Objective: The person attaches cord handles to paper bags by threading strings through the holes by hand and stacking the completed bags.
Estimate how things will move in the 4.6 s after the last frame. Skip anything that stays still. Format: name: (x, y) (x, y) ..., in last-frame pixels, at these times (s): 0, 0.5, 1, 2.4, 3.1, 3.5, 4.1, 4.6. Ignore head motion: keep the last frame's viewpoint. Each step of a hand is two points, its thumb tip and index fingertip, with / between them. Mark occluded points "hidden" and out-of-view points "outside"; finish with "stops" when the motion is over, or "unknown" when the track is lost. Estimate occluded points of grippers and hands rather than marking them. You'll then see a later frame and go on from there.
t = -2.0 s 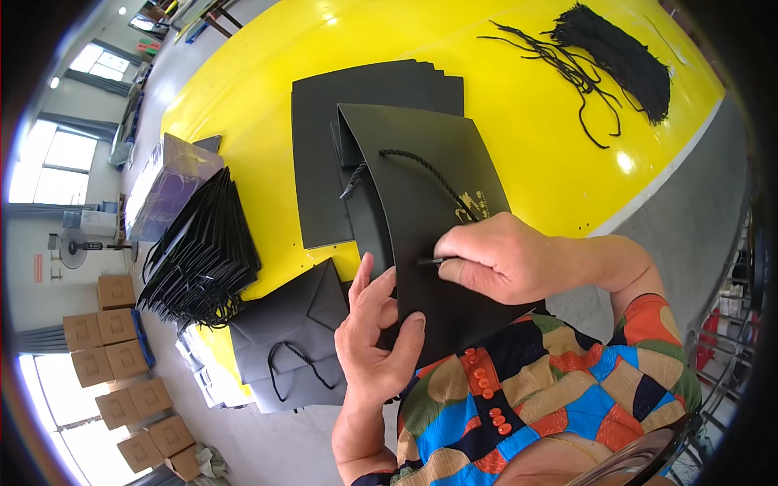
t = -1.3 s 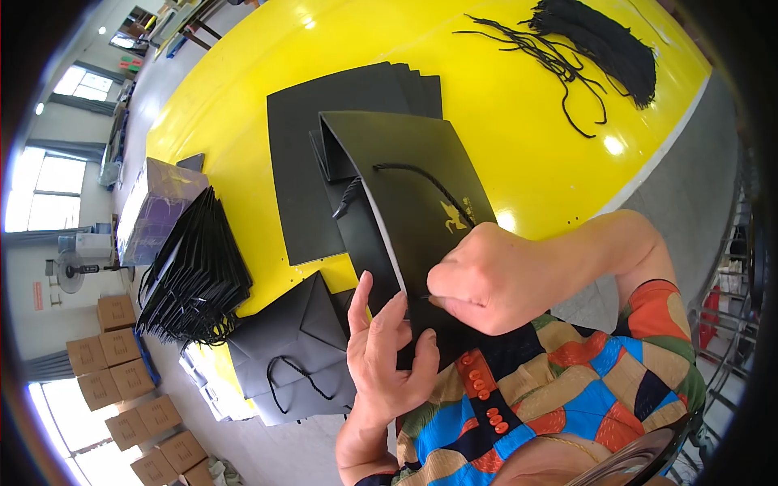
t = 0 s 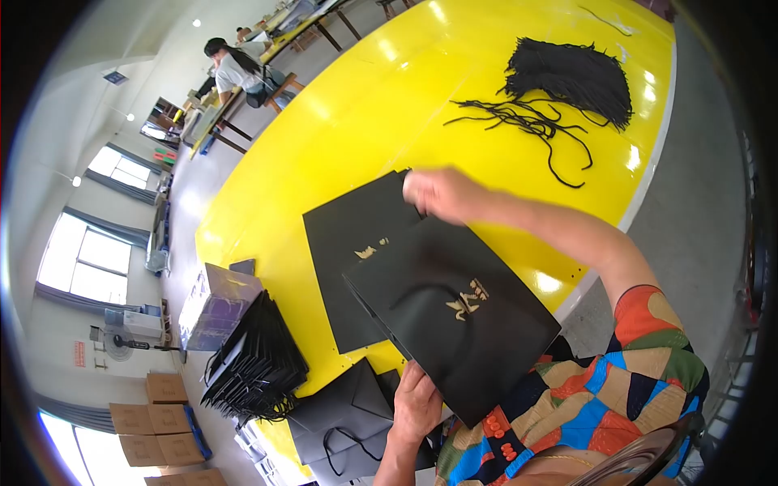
black paper bag with gold logo: (452, 310) (431, 308) (424, 296) (417, 341) (450, 316) (433, 323) stops
black braided cord: (452, 298) (424, 297) hidden hidden (368, 360) hidden hidden hidden
black braided cord: hidden (492, 136) (476, 126) hidden (414, 299) (420, 316) (435, 307) (425, 314)
left hand: (437, 385)/(445, 365) (404, 385)/(411, 364) (344, 322)/(334, 306) (339, 368)/(350, 348) (428, 399)/(418, 386) (411, 410)/(394, 387) (417, 412)/(407, 395) (423, 417)/(409, 396)
right hand: (414, 199)/(414, 200) (446, 147)/(446, 146) (452, 97)/(462, 107) (356, 368)/(363, 361) (419, 384)/(411, 373) (425, 399)/(449, 388) (443, 394)/(456, 385) (445, 399)/(465, 388)

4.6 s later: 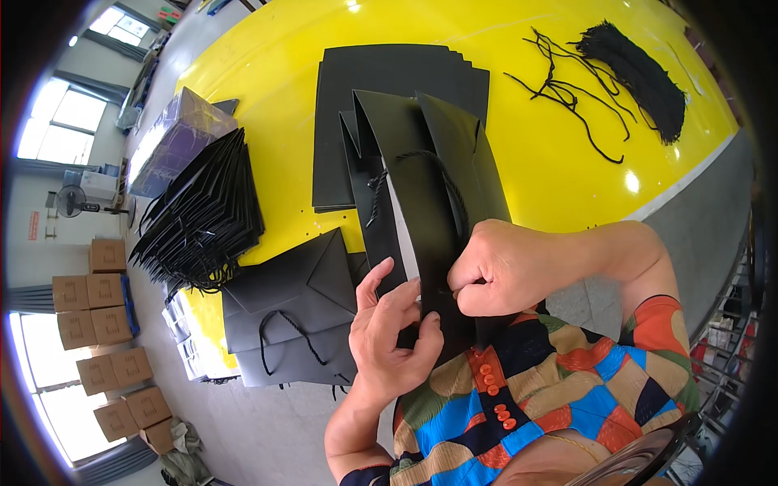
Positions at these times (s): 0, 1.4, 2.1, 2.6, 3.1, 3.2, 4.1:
black paper bag with gold logo: (435, 219) (427, 217) (282, 299) (275, 311) stops
black paper bag with gold logo: (377, 75) (377, 75) (377, 75) (377, 75) (409, 111) (414, 106) (454, 108)
black braided cord: (452, 188) (440, 196) (344, 282) (279, 341) stops
black braided cord: hidden hidden (544, 72) (540, 80) (541, 99) (538, 94) (535, 151)
left hand: (423, 319)/(421, 283) (405, 312)/(408, 308) (293, 394)/(293, 382) (264, 375)/(277, 384) (341, 81)/(318, 85) (340, 76)/(320, 82) (403, 213)/(366, 170)
right hand: (468, 300)/(494, 292) (436, 295)/(453, 286) (509, 60)/(507, 58) (447, 55)/(448, 55) (450, 71)/(452, 71) (452, 69)/(455, 71) (418, 189)/(425, 172)

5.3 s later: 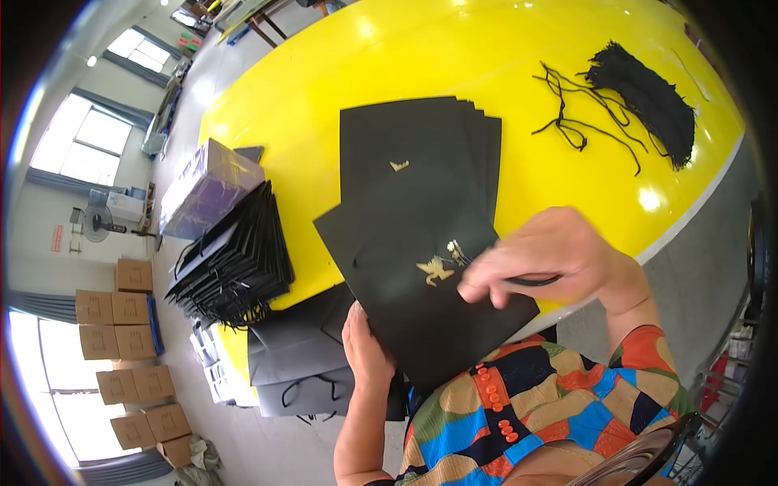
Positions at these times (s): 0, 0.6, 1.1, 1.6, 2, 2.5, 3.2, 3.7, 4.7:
black paper bag with gold logo: (419, 279) (421, 284) (442, 277) (446, 274) (445, 282) (443, 289) (450, 266) (457, 248) (455, 263)
black braided cord: (517, 279) (427, 249) (450, 249) (452, 250) (473, 256) (457, 269) (460, 249) hidden hidden
black braided cord: hidden hidden hidden hidden hidden hidden (585, 142) (613, 147) hidden
left hand: (358, 302)/(380, 292) (414, 361)/(392, 326) (431, 358)/(413, 325) (437, 357)/(422, 324) (447, 370)/(437, 342) (427, 371)/(433, 358) (406, 340)/(413, 330) (369, 262)/(372, 250) (401, 318)/(380, 291)
right hand: (494, 296)/(479, 276) (437, 346)/(435, 332) (451, 351)/(459, 346) (458, 350)/(475, 357) (468, 363)/(483, 356) (453, 367)/(471, 361) (525, 141)/(523, 142) (550, 104)/(541, 101) (414, 315)/(417, 302)

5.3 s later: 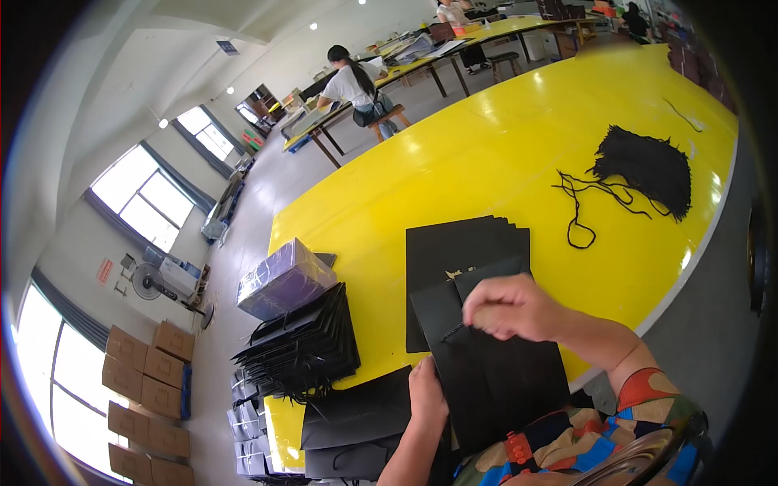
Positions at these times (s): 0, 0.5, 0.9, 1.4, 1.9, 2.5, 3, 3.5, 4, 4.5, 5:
black paper bag with gold logo: (492, 358) (479, 353) (476, 347) (481, 342) (495, 345) (481, 356) (401, 390) stops
black paper bag with gold logo: (452, 258) (452, 258) (452, 258) (452, 258) (452, 258) (452, 258) (452, 258) (452, 258) (472, 283) (508, 316) (519, 321)
black braided cord: (459, 328) (465, 327) (487, 323) (494, 324) (507, 315) (471, 347) (387, 397) stops
black braided cord: (574, 228) (574, 228) (574, 228) (574, 228) (574, 228) (559, 260) (570, 264) (551, 277) (557, 275) (484, 289) hidden
left hand: (430, 354)/(447, 351) (454, 397)/(455, 391) (468, 406)/(458, 382) (479, 410)/(471, 392) (466, 415)/(470, 406) (432, 398)/(438, 400) (369, 473)/(387, 471) (398, 275)/(397, 274) (429, 251)/(415, 236) (475, 312)/(455, 288) (491, 335)/(478, 312)
right hand: (478, 315)/(475, 322) (499, 353)/(496, 348) (482, 395)/(493, 389) (495, 407)/(504, 399) (488, 395)/(499, 385) (570, 249)/(569, 246) (535, 212)/(534, 213) (484, 284)/(490, 282) (487, 261)/(491, 265) (497, 294)/(508, 294) (504, 322)/(516, 317)

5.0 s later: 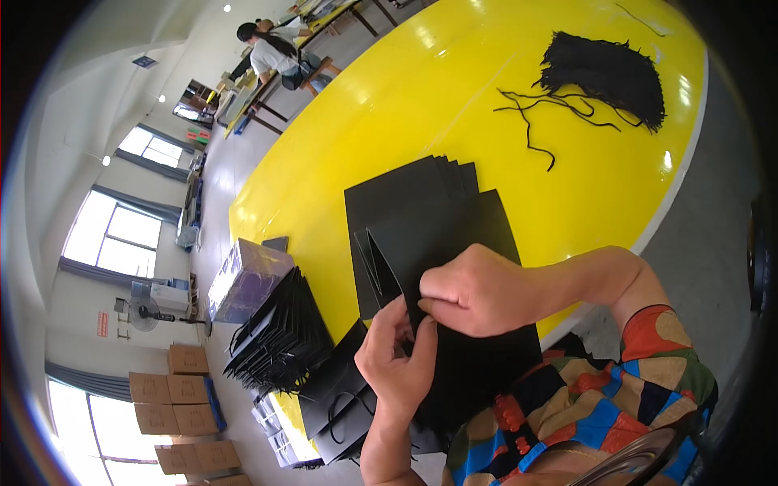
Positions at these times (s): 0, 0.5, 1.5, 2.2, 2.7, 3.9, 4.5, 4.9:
black paper bag with gold logo: (456, 298) (487, 314) (437, 325) (432, 327) (467, 312) (465, 330) (486, 337) (491, 334)
black braided cord: hidden hidden (416, 305) (446, 301) (437, 305) hidden hidden hidden
black braided cord: (529, 136) (529, 136) (529, 136) (529, 136) (529, 136) (529, 198) (509, 247) (509, 248)
left hand: (425, 321)/(401, 299) (411, 294)/(425, 283) (437, 377)/(421, 351) (454, 382)/(437, 364) (440, 383)/(442, 377) (396, 308)/(399, 313) (414, 311)/(416, 307) (413, 310)/(417, 309)
right hand: (430, 311)/(445, 300) (415, 296)/(422, 288) (437, 338)/(441, 332) (463, 375)/(468, 370) (471, 330)/(465, 323) (436, 238)/(433, 229) (423, 301)/(425, 296) (423, 301)/(427, 297)

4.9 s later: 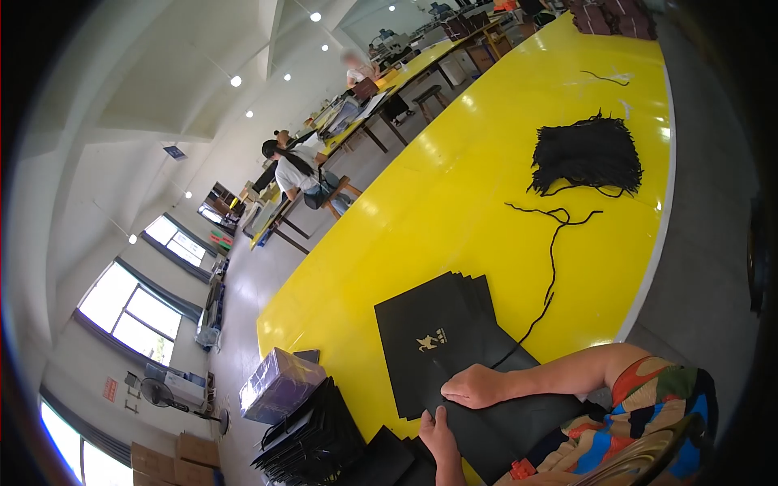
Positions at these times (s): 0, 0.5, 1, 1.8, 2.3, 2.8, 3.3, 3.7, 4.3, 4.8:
black paper bag with gold logo: (511, 413) (497, 403) (499, 410) (506, 407) (502, 402) (453, 384) (452, 383) (481, 384) (484, 392) (452, 405)
black braided cord: (520, 343) (522, 336) (515, 350) (521, 343) (525, 340) (512, 355) (434, 401) (433, 384) (430, 356) (427, 397)
left hand: (441, 407)/(444, 406) (441, 406)/(444, 409) (440, 405)/(444, 407) (443, 409)/(440, 402) (444, 406)/(438, 404) (445, 414)/(422, 397) (440, 420)/(418, 402) (421, 398)/(435, 383) (432, 421)/(443, 412) (457, 449)/(442, 431)
right hand: (449, 398)/(453, 394) (450, 396)/(453, 393) (445, 392)/(446, 389) (446, 389)/(445, 386) (453, 374)/(454, 370) (459, 397)/(452, 394) (442, 402)/(438, 400) (420, 399)/(425, 392) (465, 340)/(440, 332) (450, 421)/(451, 415)

